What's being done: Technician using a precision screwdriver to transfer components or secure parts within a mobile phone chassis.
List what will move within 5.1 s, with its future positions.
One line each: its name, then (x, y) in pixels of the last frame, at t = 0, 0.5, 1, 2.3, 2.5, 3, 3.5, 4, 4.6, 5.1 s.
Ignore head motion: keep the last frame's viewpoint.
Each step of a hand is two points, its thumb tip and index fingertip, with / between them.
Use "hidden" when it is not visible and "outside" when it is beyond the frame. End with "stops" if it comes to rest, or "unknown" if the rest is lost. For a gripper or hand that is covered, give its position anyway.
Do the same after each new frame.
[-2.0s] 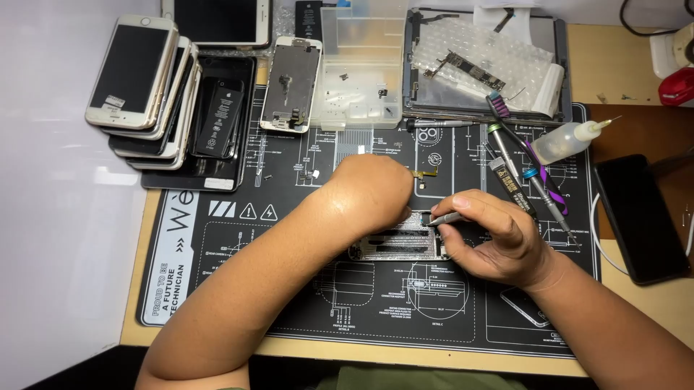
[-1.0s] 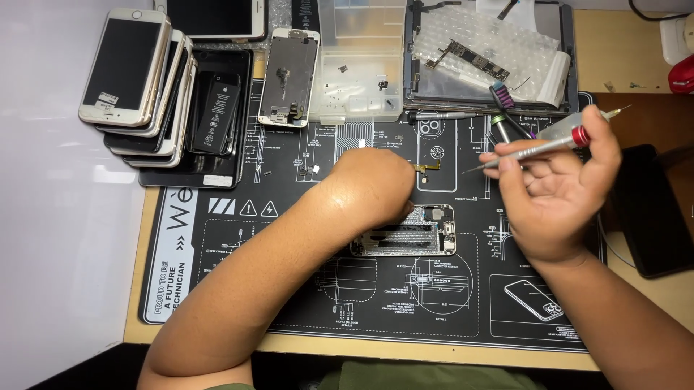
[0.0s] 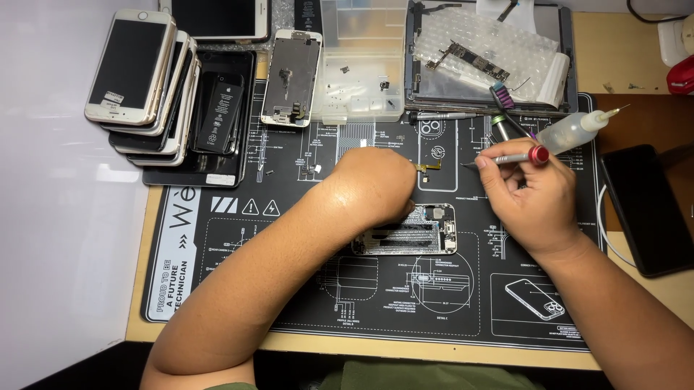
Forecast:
silver precision screwdriver with red cap: (510, 159) (494, 177) (513, 169) (463, 215) (457, 223) (458, 214) (456, 221) (456, 221) (477, 204) (471, 209)
left hand: (406, 199)/(391, 196) (410, 201)/(394, 191) (410, 201)/(391, 194) (384, 192)/(390, 199) stops
right hand: (483, 158)/(489, 160) (476, 175)/(474, 172) (491, 163)/(480, 164) (451, 228)/(481, 200) (444, 233)/(471, 215) (450, 226)/(468, 199) (446, 231)/(466, 211) (441, 234)/(467, 208) (467, 218)/(502, 176) (462, 223)/(495, 185)

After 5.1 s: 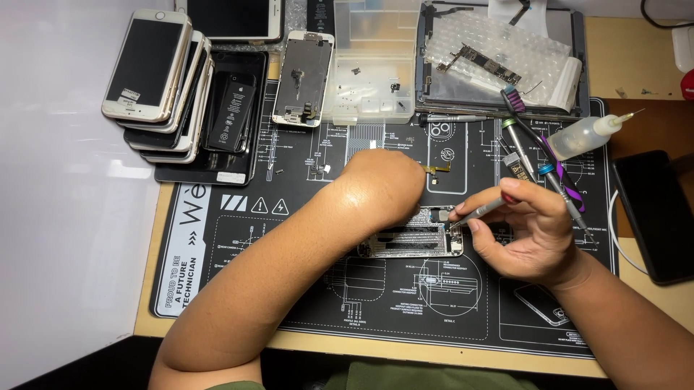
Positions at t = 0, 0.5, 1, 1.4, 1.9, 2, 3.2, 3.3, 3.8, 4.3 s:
silver precision screwdriver with red cap: (483, 210) (481, 203) (480, 201) (478, 205) (472, 212) (474, 210) (525, 156) (524, 156) (521, 166) (496, 188)
right hand: (473, 225)/(508, 186) (473, 222)/(499, 175) (470, 219)/(494, 173) (469, 221)/(491, 177) (465, 227)/(487, 189) (470, 228)/(489, 187) (509, 166)/(561, 122) (510, 165)/(558, 122) (496, 176)/(497, 180) (484, 187)/(487, 187)

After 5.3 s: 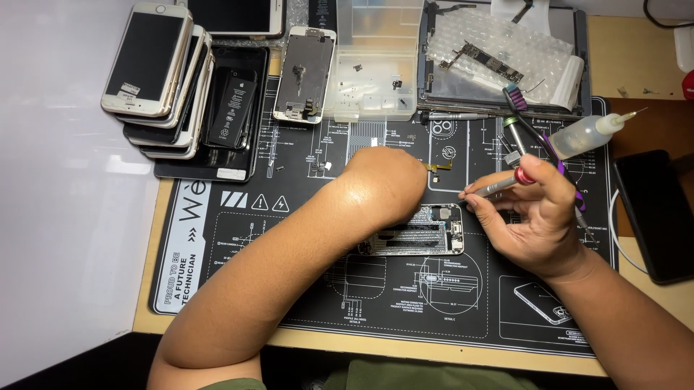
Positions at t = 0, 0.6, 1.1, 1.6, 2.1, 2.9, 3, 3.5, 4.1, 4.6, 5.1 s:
right hand: (472, 203)/(522, 164) (471, 204)/(512, 157) (465, 208)/(509, 167) (464, 211)/(503, 166) (473, 204)/(502, 165) (482, 200)/(501, 162) (465, 206)/(503, 160) (483, 202)/(510, 156) (482, 199)/(513, 151) (489, 199)/(530, 147) (483, 200)/(520, 150)

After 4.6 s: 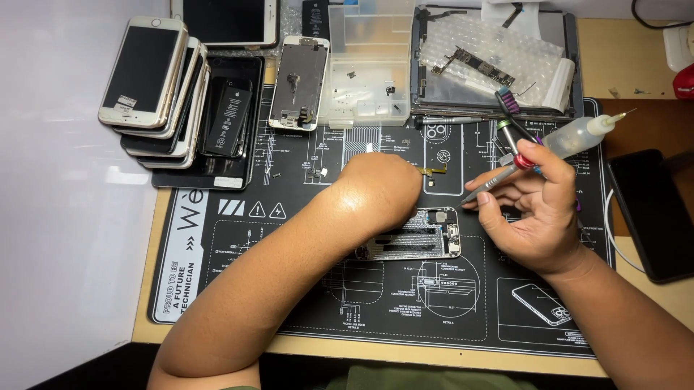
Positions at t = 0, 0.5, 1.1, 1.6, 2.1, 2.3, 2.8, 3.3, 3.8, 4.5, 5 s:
silver precision screwdriver with red cap: (493, 182) (491, 183) (492, 183) (489, 186) (493, 185) (494, 182) (495, 171) (495, 167) (493, 164) (497, 174) (493, 173)
left hand: (392, 196)/(396, 202) (391, 197)/(396, 202) (389, 194)/(396, 201) (393, 196)/(399, 202) (410, 214)/(415, 212) (403, 223)/(406, 234) (397, 226)/(401, 235) (398, 225)/(403, 234) (399, 230)/(404, 239) (404, 243)/(412, 244) (412, 244)/(414, 241)
right hand: (483, 203)/(521, 151) (478, 204)/(511, 154) (478, 203)/(513, 154) (471, 206)/(506, 162) (477, 207)/(510, 160) (478, 204)/(513, 153) (477, 189)/(516, 132) (478, 183)/(514, 125) (475, 185)/(512, 121) (480, 197)/(516, 139) (479, 198)/(513, 137)

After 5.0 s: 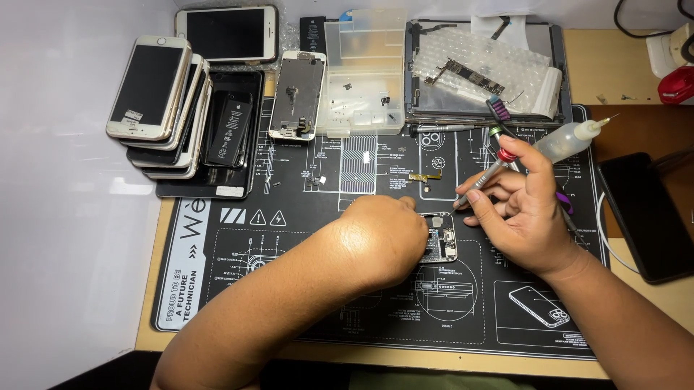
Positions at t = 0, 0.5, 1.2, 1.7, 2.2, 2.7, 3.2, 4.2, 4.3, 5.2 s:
silver precision screwdriver with red cap: (485, 178) (476, 196) (478, 191) (482, 184) (486, 172) (491, 172) (489, 172) (478, 212) (476, 215) (468, 223)
left hand: (409, 249)/(411, 246) (404, 256)/(415, 236) (418, 217)/(428, 211) (418, 209)/(426, 208) (420, 204)/(429, 195) (427, 216)/(433, 220) (427, 220)/(436, 221) (435, 214)/(437, 204) (436, 216)/(436, 202) (399, 206)/(416, 203)
right hand: (472, 202)/(501, 143) (459, 214)/(489, 175) (461, 216)/(495, 166) (464, 212)/(498, 157) (473, 196)/(505, 131) (475, 196)/(510, 132) (473, 197)/(507, 134) (465, 226)/(497, 191) (464, 227)/(494, 192) (456, 237)/(482, 205)

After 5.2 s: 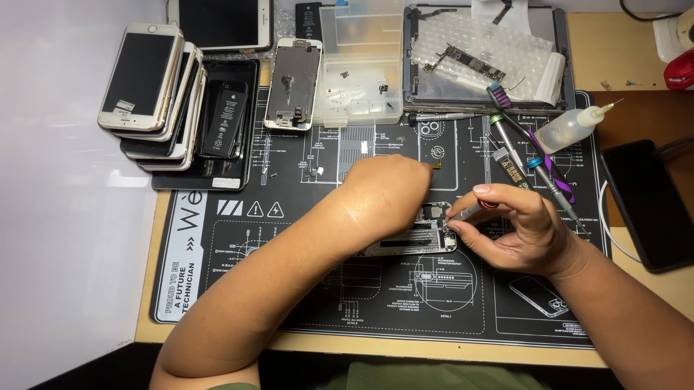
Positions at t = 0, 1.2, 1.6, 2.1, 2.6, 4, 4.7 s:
silver precision screwdriver with red cap: (467, 212) (461, 228) (462, 225) (462, 221) (460, 214) (447, 252) (451, 253)
opened phone chassis: (406, 230) (405, 229) (406, 229) (404, 231) (404, 232) (385, 233) (389, 231)
left hand: (398, 197)/(415, 193) (419, 255)/(390, 244) (421, 259)/(392, 247) (420, 233)/(398, 241) (390, 211)/(380, 202) (406, 208)/(390, 210) (391, 208)/(384, 209)
right hand: (455, 227)/(481, 193) (441, 265)/(437, 200) (443, 261)/(441, 197) (439, 259)/(443, 201) (444, 263)/(448, 206) (436, 241)/(416, 226) (442, 246)/(449, 245)

